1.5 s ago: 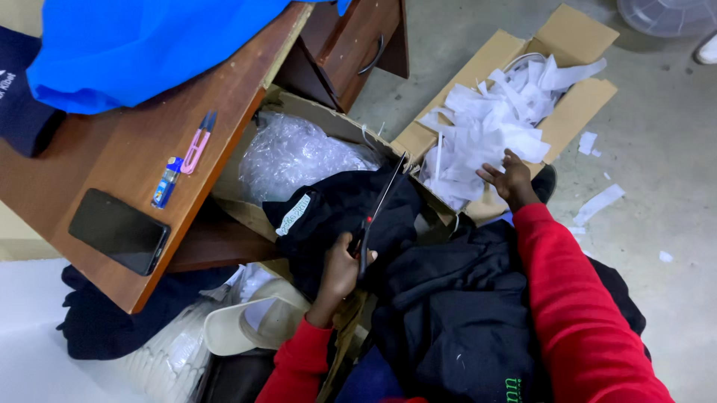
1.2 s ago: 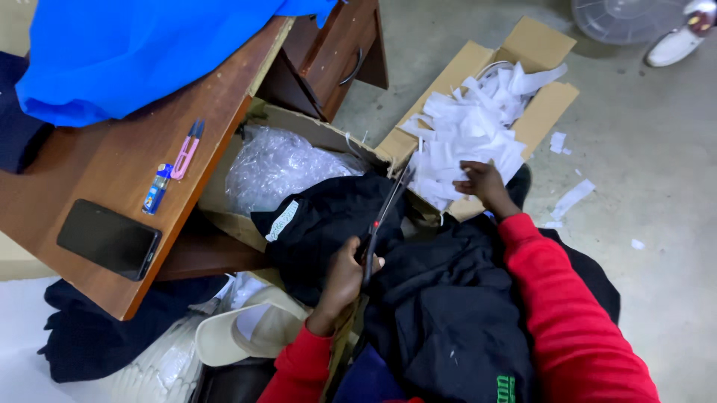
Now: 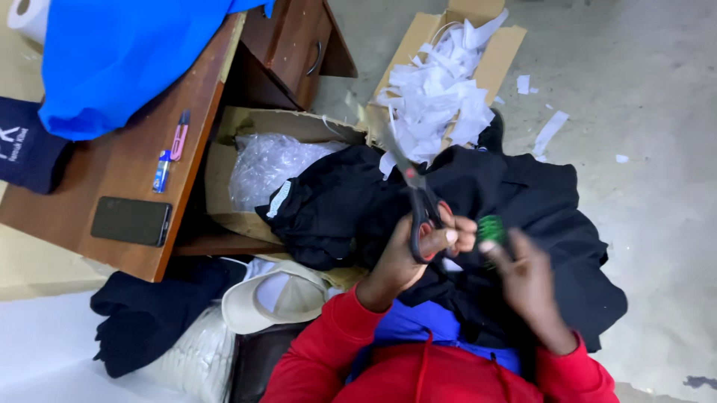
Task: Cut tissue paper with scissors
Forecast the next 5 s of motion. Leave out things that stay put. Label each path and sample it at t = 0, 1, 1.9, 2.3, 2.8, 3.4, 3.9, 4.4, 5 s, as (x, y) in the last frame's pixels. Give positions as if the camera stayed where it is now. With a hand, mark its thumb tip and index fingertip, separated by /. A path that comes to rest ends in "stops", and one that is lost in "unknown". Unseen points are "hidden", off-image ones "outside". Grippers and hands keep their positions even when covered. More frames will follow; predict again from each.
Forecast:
black-handled scissors: (410, 175) (455, 168) (433, 159) (430, 185) (417, 199) (445, 216) (451, 226) (463, 232) (441, 213)
black garment with green embroidery: (493, 229) (495, 226) (479, 256) (483, 272) (485, 281) (497, 252) (476, 234) (473, 232) (483, 230)
white tissue paper sheet: (450, 264) (460, 279) (512, 199) (497, 191) (486, 212) (494, 232) (496, 240) (516, 244) (555, 238)
left hand: (454, 233)/(450, 224) (466, 197)/(465, 190) (480, 212)/(468, 201) (456, 254)/(450, 242) (442, 258)/(438, 232) (460, 284)/(479, 255) (470, 282)/(478, 251) (479, 294)/(488, 271) (479, 265)/(465, 245)
right hand: (487, 249)/(497, 233) (499, 233)/(495, 224) (533, 223)/(526, 221) (540, 224)/(532, 226) (497, 286)/(513, 253) (519, 278)/(530, 251) (492, 266)/(487, 249) (504, 279)/(498, 260) (526, 266)/(518, 271)

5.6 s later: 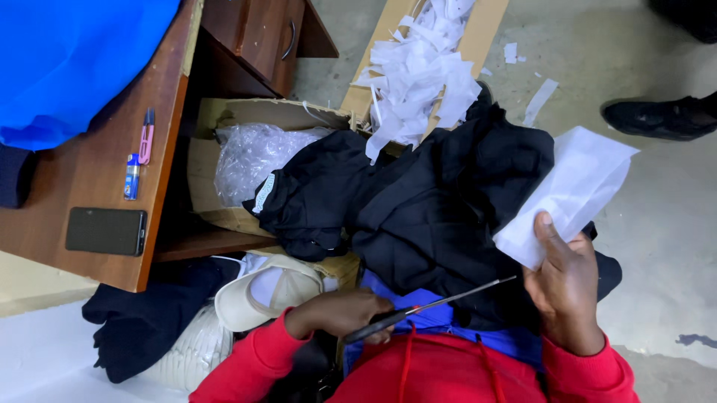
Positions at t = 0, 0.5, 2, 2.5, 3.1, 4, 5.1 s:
black-handled scissors: (412, 310) (438, 271) (466, 250) (462, 238) (440, 135) (416, 191) (424, 278)
black garment with green embroidery: (459, 213) (438, 206) (443, 193) (443, 192) (452, 248) (466, 194) (463, 195)
white tissue paper sheet: (566, 196) (529, 201) (528, 218) (506, 220) (458, 208) (477, 213) (570, 230)
left hand: (384, 338)/(388, 333) (417, 321)/(413, 306) (449, 296)/(439, 288) (449, 283)/(439, 275) (446, 183)/(429, 152) (443, 224)/(428, 208) (389, 312)/(386, 291)
right hand: (544, 214)/(535, 203) (496, 228)/(489, 235) (479, 252)/(472, 239) (468, 253)/(462, 248) (466, 255)/(450, 234) (487, 244)/(498, 248) (569, 226)/(566, 205)

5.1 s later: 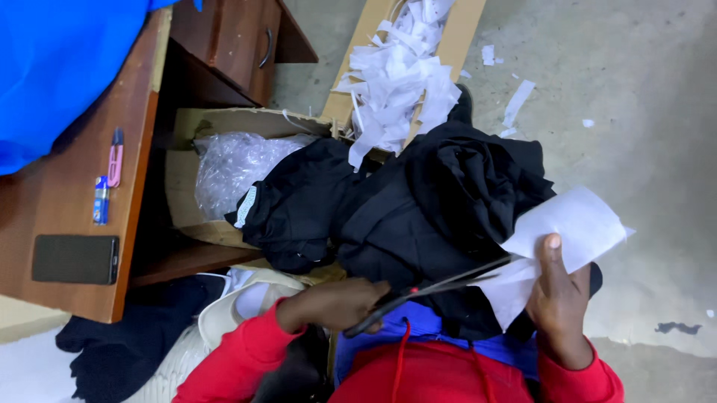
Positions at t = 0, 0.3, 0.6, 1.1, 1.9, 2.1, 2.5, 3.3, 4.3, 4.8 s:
black-handled scissors: (413, 291) (423, 277) (444, 270) (441, 271) (445, 272) (436, 275) (429, 288) (450, 273) (452, 276) (445, 272)
white tissue paper sheet: (555, 241) (539, 245) (524, 263) (514, 261) (508, 272) (518, 285) (526, 285) (568, 270) (551, 275) (530, 268)
left hand: (379, 328)/(375, 307) (391, 321)/(386, 297) (408, 304)/(404, 289) (409, 307)/(400, 295) (416, 298)/(407, 293) (388, 290)/(385, 272) (384, 290)/(385, 275) (409, 307)/(405, 289) (419, 304)/(409, 289) (412, 315)/(407, 297)
right hand: (554, 237)/(550, 215) (526, 251)/(530, 231) (504, 269)/(509, 243) (495, 272)/(496, 249) (488, 277)/(488, 257) (527, 271)/(516, 257) (541, 306)/(526, 272) (555, 285)/(554, 270) (534, 286)/(532, 267) (506, 278)/(510, 251)

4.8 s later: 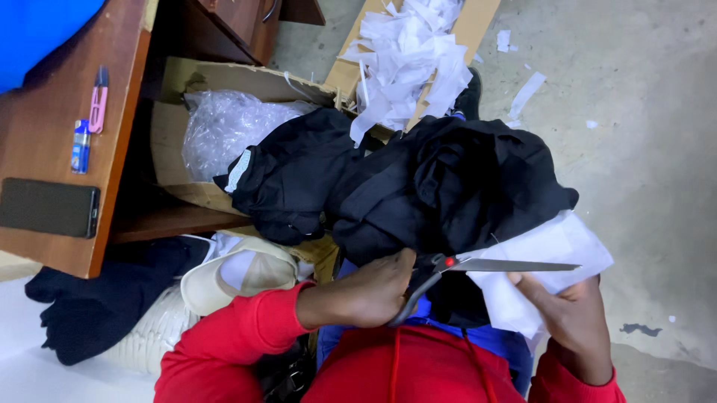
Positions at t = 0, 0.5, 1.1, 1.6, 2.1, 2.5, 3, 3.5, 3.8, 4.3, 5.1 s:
black-handled scissors: (449, 262) (456, 268) (456, 270) (458, 270) (458, 270) (462, 267) (465, 263) (465, 263) (460, 256) (470, 170) (411, 163)
black garment with green embroidery: (454, 196) (454, 199) (454, 198) (454, 198) (450, 198) (451, 199) (450, 198) (453, 199) (457, 202) (439, 211) (439, 211)
white tissue paper sheet: (538, 266) (545, 268) (548, 267) (550, 267) (539, 271) (530, 273) (518, 277) (506, 282) (487, 282) (561, 244) (408, 65)
left hand: (412, 302)/(408, 284) (418, 305)/(413, 286) (417, 305)/(415, 284) (417, 303)/(412, 287) (422, 300)/(414, 286) (426, 297)/(417, 283) (432, 297)/(420, 279) (428, 303)/(420, 279) (427, 292)/(420, 272) (470, 215)/(461, 216) (436, 208)/(437, 199)
right hand: (512, 274)/(519, 247) (521, 289)/(525, 260) (513, 274)/(509, 255) (509, 273)/(510, 251) (497, 274)/(499, 251) (487, 276)/(486, 258) (476, 278)/(468, 265) (466, 278)/(458, 265) (466, 278)/(458, 265) (534, 244)/(520, 233) (449, 22)/(442, 53)

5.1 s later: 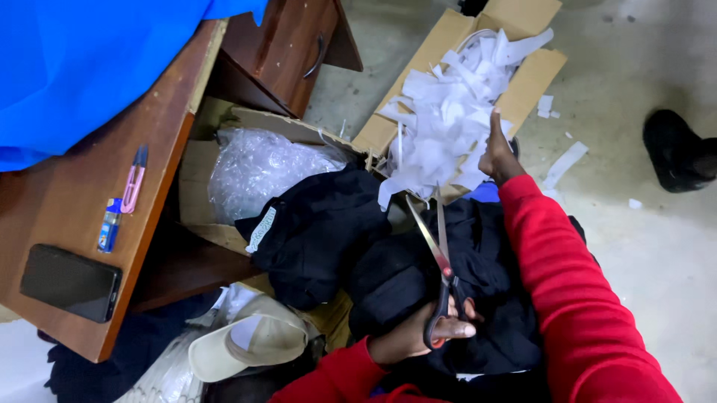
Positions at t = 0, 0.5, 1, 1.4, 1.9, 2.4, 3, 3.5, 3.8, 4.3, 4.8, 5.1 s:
black-handled scissors: (447, 272) (426, 245) (425, 282) (443, 324) (455, 303) (449, 308) outside (410, 399) (419, 394) (461, 396) (456, 396) outside
black garment with green embroidery: (454, 285) (492, 315) (497, 306) (507, 322) (502, 315) (501, 315) (496, 320) (496, 319) (496, 320) (502, 321) stops
small white tissue scrap: hidden hidden hidden hidden (514, 391) outside (527, 397) (533, 402) outside (524, 380) (528, 373) (522, 376)
left hand: (472, 333)/(473, 317) (470, 300)/(465, 285) (456, 346)/(467, 329) (486, 374)/(474, 349) (498, 368)/(484, 345) (500, 371)/(489, 353) outside outside outside/(368, 398) outside outside outside
right hand: (497, 110)/(484, 129) (581, 281)/(570, 310) (540, 350)/(542, 364) (491, 402)/outside (548, 400)/outside outside outside outside outside outside (557, 385)/(530, 388) (536, 371)/(533, 369)

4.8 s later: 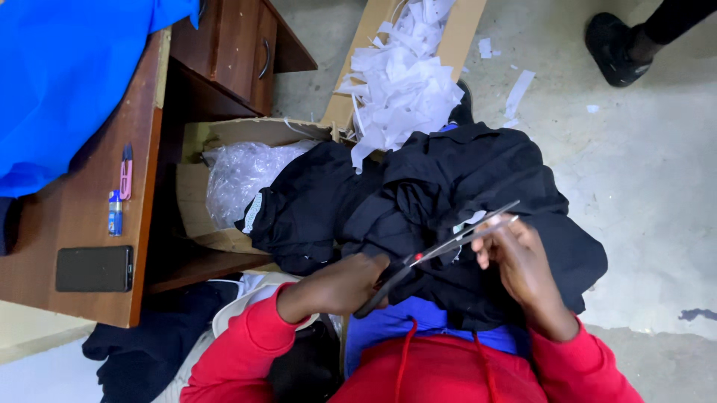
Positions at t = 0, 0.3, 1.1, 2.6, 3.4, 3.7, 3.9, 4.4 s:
black-handled scissors: (417, 257) (401, 276) (424, 260) (146, 185) (267, 198) (294, 189) (342, 191) (410, 196)
black garment with green embroidery: (465, 213) (460, 211) (463, 209) (364, 155) (297, 209) stops
small white tissue scrap: (470, 223) (467, 227) (465, 240) (443, 243) (404, 110) hidden hidden hidden
black garment with green embroidery: hidden hidden hidden (424, 229) (424, 229) (424, 229) (424, 229) (454, 223)
left hand: (388, 302)/(380, 285) (370, 319)/(361, 303) (389, 296)/(386, 282) (222, 187)/(209, 174) (278, 223)/(273, 219) (323, 218)/(319, 214) (364, 229)/(360, 218) (431, 242)/(419, 239)
right hand: (492, 221)/(477, 235) (476, 217)/(475, 219) (471, 240)/(474, 247) (449, 241)/(446, 245) (409, 108)/(405, 107) (404, 107)/(411, 104) (438, 132)/(450, 108) (438, 290)/(431, 280)

